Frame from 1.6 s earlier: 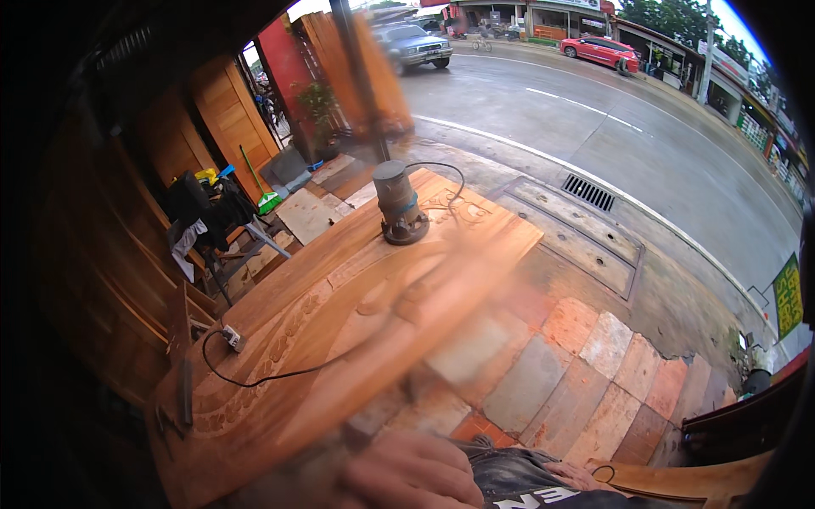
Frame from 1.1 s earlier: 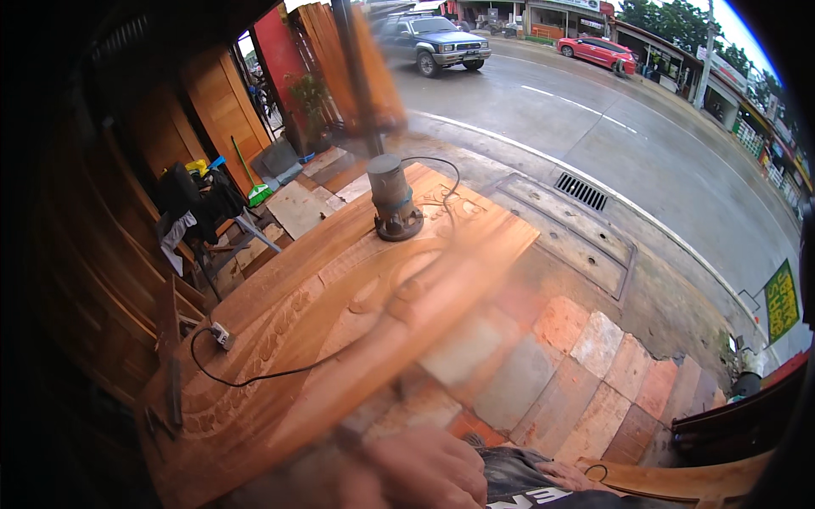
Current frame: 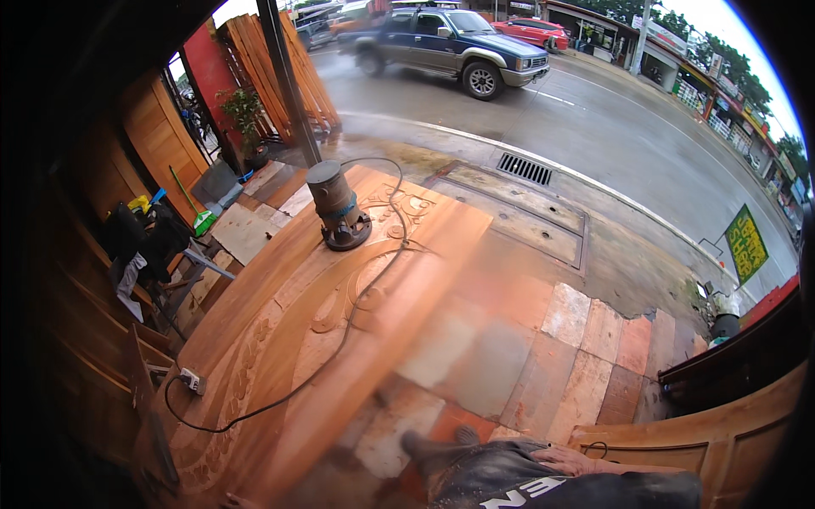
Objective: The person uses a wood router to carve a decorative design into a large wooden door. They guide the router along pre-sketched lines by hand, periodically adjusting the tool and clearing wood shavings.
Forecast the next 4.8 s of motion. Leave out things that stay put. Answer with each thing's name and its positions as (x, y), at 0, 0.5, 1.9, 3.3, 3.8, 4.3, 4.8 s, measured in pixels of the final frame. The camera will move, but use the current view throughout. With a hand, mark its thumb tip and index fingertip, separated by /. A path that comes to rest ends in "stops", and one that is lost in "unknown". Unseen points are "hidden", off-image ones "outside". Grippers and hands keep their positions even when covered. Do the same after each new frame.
right hand: (554, 481)/(538, 463) (550, 489)/(536, 468) (553, 501)/(533, 472) (553, 477)/(537, 464) (553, 487)/(535, 468) (554, 499)/(536, 474) (557, 481)/(539, 463)

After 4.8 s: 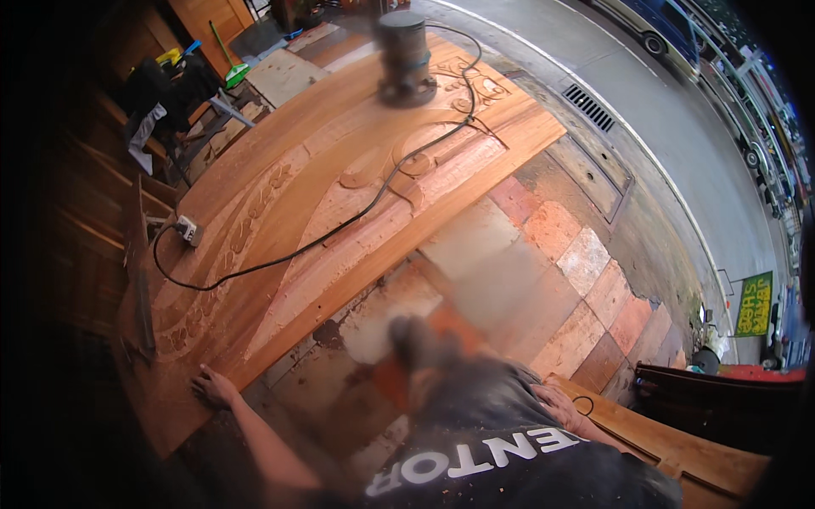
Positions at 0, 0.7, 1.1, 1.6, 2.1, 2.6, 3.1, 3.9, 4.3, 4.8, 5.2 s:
grey and teal wood router: (405, 60) (405, 60) (405, 60) (405, 63) (398, 58) (395, 69) (378, 80) (389, 96) (389, 98) (388, 95) (386, 90)
left hand: (202, 365)/(190, 379) (201, 386)/(195, 395) (208, 287)/(206, 285) (417, 90)/(397, 91) (349, 67)/(345, 69) (405, 89)/(391, 95) (342, 81)/(340, 88) (337, 85)/(342, 89) (331, 81)/(338, 87) (336, 79)/(340, 80) (332, 78)/(336, 74)
right hand: (539, 429)/(532, 404) (552, 343)/(543, 295) (499, 134)/(508, 109) (425, 44)/(417, 44) (433, 87)/(440, 81) (405, 27)/(402, 31) (406, 30)/(401, 46) (437, 56)/(431, 59) (437, 67)/(426, 59) (445, 75)/(422, 61) (442, 73)/(426, 63)

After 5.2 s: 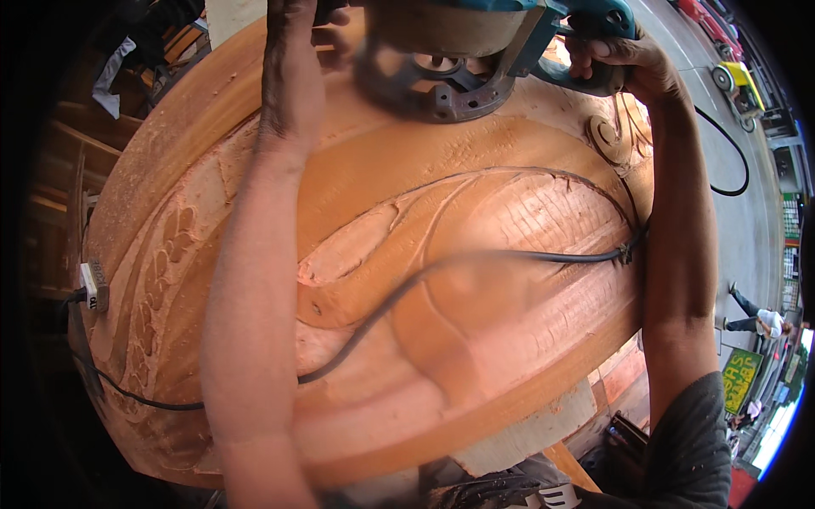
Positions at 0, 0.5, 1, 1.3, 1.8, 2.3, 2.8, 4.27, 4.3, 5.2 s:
grey and teal wood router: (446, 36) (453, 30) (452, 29) (453, 30) (449, 31) (452, 34) (447, 33) (464, 38) stops
right hand: (600, 50)/(558, 9) (601, 61)/(570, 40) (601, 57)/(574, 38) (598, 57)/(574, 39) (599, 56)/(563, 37) (601, 68)/(557, 34) (603, 68)/(561, 36) (616, 80)/(588, 61) stops

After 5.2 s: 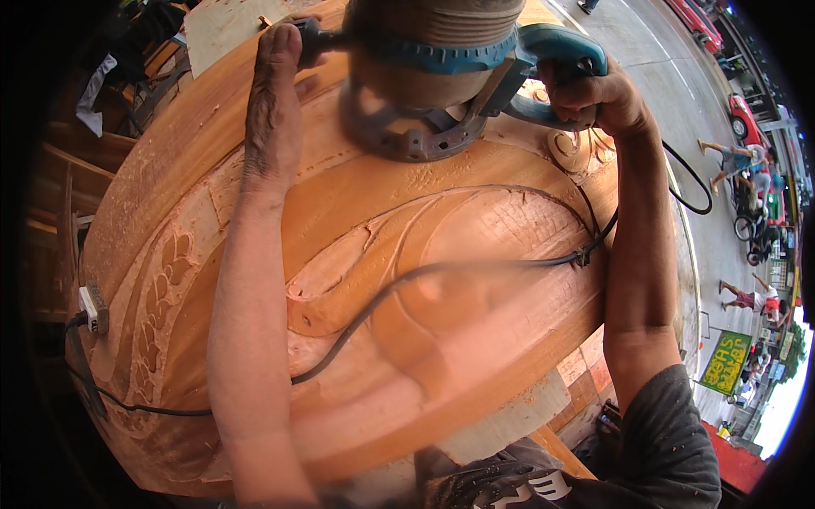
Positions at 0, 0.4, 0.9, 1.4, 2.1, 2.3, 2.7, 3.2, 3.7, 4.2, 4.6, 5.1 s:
grey and teal wood router: (428, 69) (429, 69) (425, 71) (422, 75) (428, 67) (426, 64) (438, 66) (439, 69) (430, 75) (417, 75) (421, 82) (425, 87)
left hand: (288, 41)/(307, 22) (283, 38)/(311, 24) (281, 37)/(304, 24) (272, 62)/(274, 32) (293, 33)/(309, 17) (303, 34)/(313, 19) (304, 33)/(312, 21) (301, 36)/(315, 24) (291, 37)/(319, 24) (283, 40)/(305, 24) (276, 37)/(308, 35) (277, 44)/(302, 28)
right hand: (572, 101)/(547, 83) (569, 100)/(545, 76) (573, 104)/(544, 79) (574, 103)/(547, 83) (572, 96)/(542, 62) (565, 89)/(541, 56) (578, 103)/(552, 80) (578, 107)/(553, 82) (579, 109)/(551, 83) (567, 111)/(541, 87) (571, 119)/(546, 94) (577, 123)/(551, 97)

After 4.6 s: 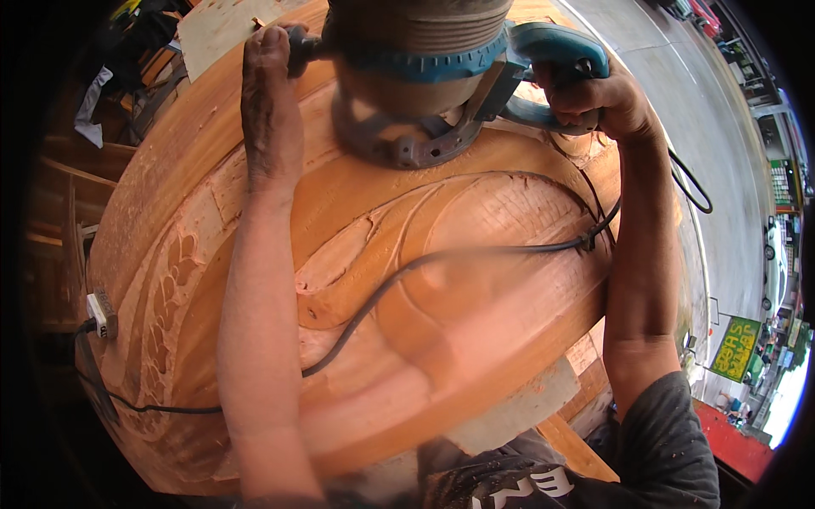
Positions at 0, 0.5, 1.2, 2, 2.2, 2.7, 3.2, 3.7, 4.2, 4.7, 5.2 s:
grey and teal wood router: (415, 71) (420, 77) (418, 81) (418, 60) (414, 55) (430, 54) (440, 48) (449, 51) (459, 53) (464, 65) (456, 70)
left hand: (267, 36)/(300, 32) (269, 43)/(294, 26) (270, 53)/(299, 38) (281, 44)/(288, 33) (275, 44)/(298, 33) (294, 44)/(313, 30) (302, 39)/(327, 23) (312, 38)/(332, 22) (318, 29)/(341, 27) (314, 34)/(348, 36) (322, 43)/(339, 23)
right hand: (569, 102)/(543, 78) (576, 106)/(548, 82) (578, 111)/(544, 83) (568, 102)/(550, 86) (564, 101)/(554, 89) (569, 101)/(553, 82) (576, 103)/(557, 81) (584, 104)/(561, 81) (591, 111)/(567, 86) (595, 120)/(573, 97) (592, 115)/(567, 88)

